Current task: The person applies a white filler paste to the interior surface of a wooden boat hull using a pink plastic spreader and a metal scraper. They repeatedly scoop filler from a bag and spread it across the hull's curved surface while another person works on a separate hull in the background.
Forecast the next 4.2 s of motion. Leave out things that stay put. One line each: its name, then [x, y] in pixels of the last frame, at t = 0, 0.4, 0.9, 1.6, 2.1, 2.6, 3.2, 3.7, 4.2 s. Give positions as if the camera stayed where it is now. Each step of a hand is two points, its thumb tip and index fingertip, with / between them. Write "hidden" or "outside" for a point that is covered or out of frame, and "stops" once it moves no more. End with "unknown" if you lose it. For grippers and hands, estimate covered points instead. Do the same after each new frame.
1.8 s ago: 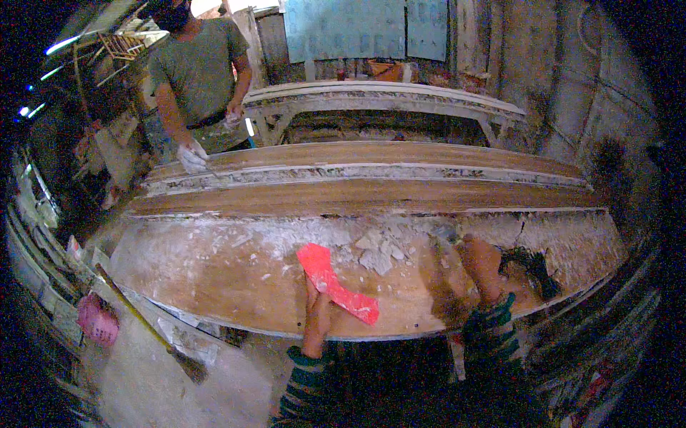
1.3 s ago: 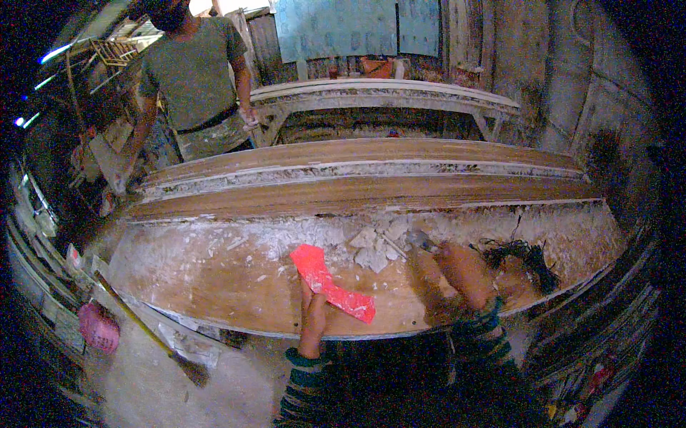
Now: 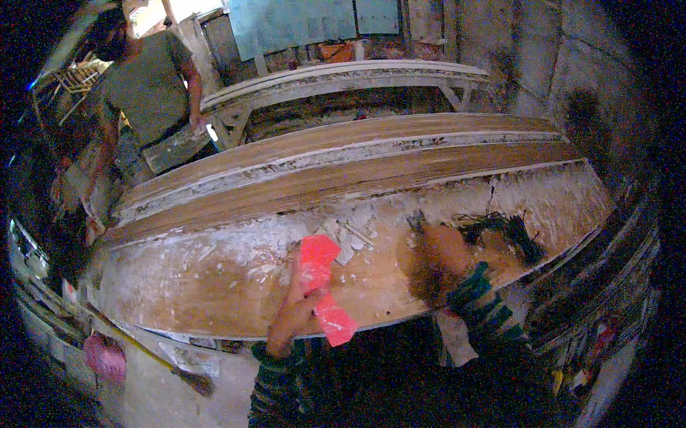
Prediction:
pink plastic spreader: [323, 289] [363, 257] [354, 271] [359, 268] [360, 268] [360, 268] [329, 232] [339, 212] [284, 251]
metal scraper: [419, 227] [420, 230] [422, 225] [423, 224] [420, 228] [414, 217] [391, 243] [427, 230] [430, 252]
left hand: [325, 294]/[305, 259] [367, 257]/[376, 226] [360, 264]/[371, 242] [365, 260]/[373, 235] [361, 259]/[369, 235] [364, 259]/[373, 234] [327, 232]/[320, 195] [323, 240]/[332, 208] [284, 263]/[304, 241]
right hand: [422, 242]/[427, 235] [426, 241]/[430, 236] [430, 234]/[434, 229] [428, 236]/[433, 234] [422, 236]/[432, 236] [423, 236]/[420, 218] [411, 256]/[406, 239] [445, 253]/[442, 230] [444, 271]/[439, 250]

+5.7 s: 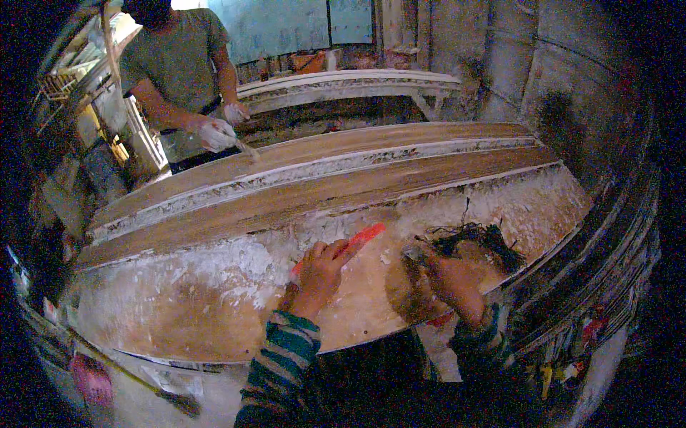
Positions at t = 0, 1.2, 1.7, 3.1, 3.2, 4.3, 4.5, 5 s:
metal scraper: [419, 259] [413, 245] [397, 252] [474, 299] [475, 298] [423, 246] [418, 252] [422, 242]
right hand: [430, 275]/[426, 257] [420, 262]/[419, 245] [399, 259]/[401, 250] [485, 314]/[487, 302] [483, 313]/[486, 301] [428, 260]/[432, 259] [432, 265]/[435, 259] [433, 257]/[433, 250]

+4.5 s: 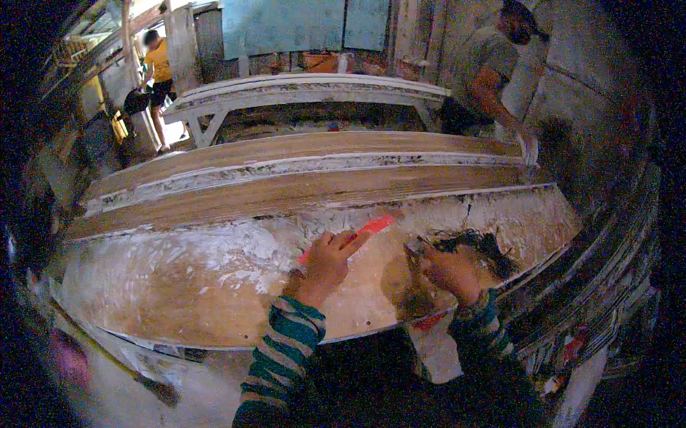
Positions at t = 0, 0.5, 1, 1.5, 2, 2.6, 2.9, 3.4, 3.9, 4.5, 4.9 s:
metal scraper: [419, 251] [423, 243] [426, 245] [427, 240] [429, 252] [419, 241] [420, 240] [412, 220] [428, 226] [440, 209] [429, 212]
right hand: [431, 264]/[434, 260] [433, 257]/[432, 252] [432, 252]/[433, 248] [437, 256]/[439, 255] [430, 265]/[434, 264] [426, 246]/[431, 248] [427, 258]/[430, 252] [412, 229]/[417, 229] [431, 232]/[438, 224] [442, 219]/[446, 215] [435, 220]/[438, 216]

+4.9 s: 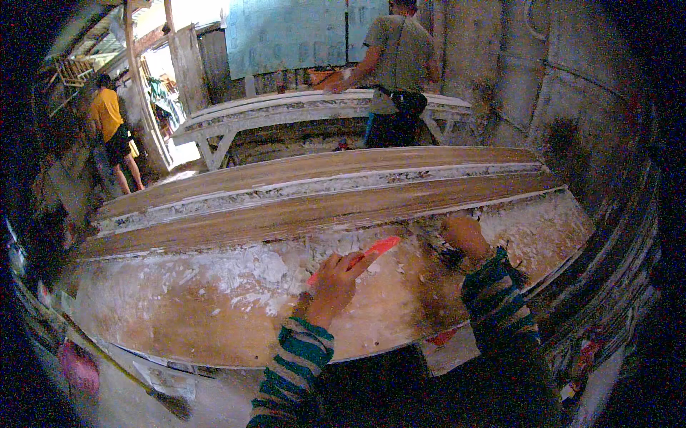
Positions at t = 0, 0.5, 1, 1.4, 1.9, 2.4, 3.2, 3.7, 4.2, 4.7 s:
pink plastic spreader: [361, 257] [360, 257] [362, 257] [362, 257] [361, 256] [354, 243] [228, 272] [258, 281] [314, 293] [288, 293]
metal scraper: [438, 228] [433, 218] [430, 216] [430, 217] [442, 220] [422, 252] [338, 267] [416, 230] [356, 264] [405, 247]
left hand: [351, 274]/[374, 252] [353, 274]/[376, 252] [351, 273]/[374, 252] [352, 272]/[374, 251] [351, 273]/[374, 250] [337, 264]/[351, 240] [234, 290]/[204, 275] [264, 294]/[234, 274] [308, 300]/[299, 274] [280, 302]/[272, 279]
right hand: [444, 235]/[447, 231] [438, 219]/[437, 212] [432, 214]/[434, 207] [434, 220]/[436, 210] [441, 221]/[447, 213] [429, 261]/[432, 261] [348, 273]/[351, 266] [426, 246]/[426, 225] [352, 300]/[359, 275] [397, 270]/[410, 259]

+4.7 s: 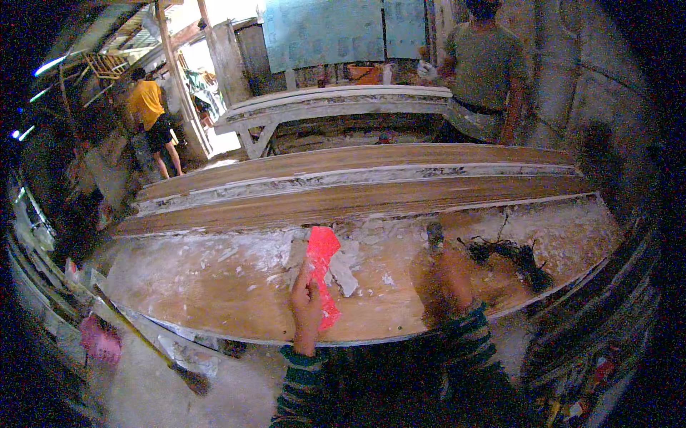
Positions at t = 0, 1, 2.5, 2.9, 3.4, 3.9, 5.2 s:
pink plastic spreader: [322, 274] [326, 281] [327, 280] [330, 280] [331, 280] [331, 280] [343, 274]
metal scraper: [436, 240] [388, 241] hidden hidden hidden hidden [415, 253]
left hand: [314, 282]/[308, 260] [318, 289]/[320, 272] [320, 288]/[322, 270] [322, 287]/[323, 271] [323, 286]/[324, 271] [323, 286]/[325, 270] [337, 286]/[322, 261]
right hand: [428, 261]/[441, 252] [384, 259]/[399, 249] [386, 211]/[391, 204] [385, 202]/[391, 195] [380, 202]/[387, 194] [380, 207]/[388, 197] [423, 260]/[428, 256]

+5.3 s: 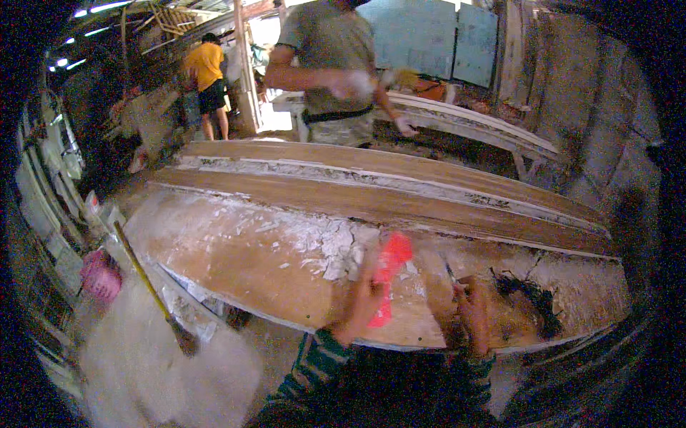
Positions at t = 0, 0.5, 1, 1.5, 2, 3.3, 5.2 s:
pink plastic spreader: [387, 276] [386, 266] [297, 253] [235, 238] [384, 256] [306, 246] [279, 254]
metal scraper: [451, 274] [462, 276] [458, 276] [453, 273] [456, 275] [452, 276] [363, 295]
left hand: [385, 285]/[379, 256] [383, 264]/[384, 248] [292, 254]/[293, 239] [233, 238]/[230, 226] [393, 276]/[397, 262] [320, 261]/[321, 252] [284, 274]/[268, 253]
right hand: [457, 286]/[461, 283] [464, 292]/[464, 290] [462, 294]/[463, 289] [459, 295]/[459, 292] [461, 293]/[461, 292] [457, 295]/[456, 292] [376, 310]/[368, 297]

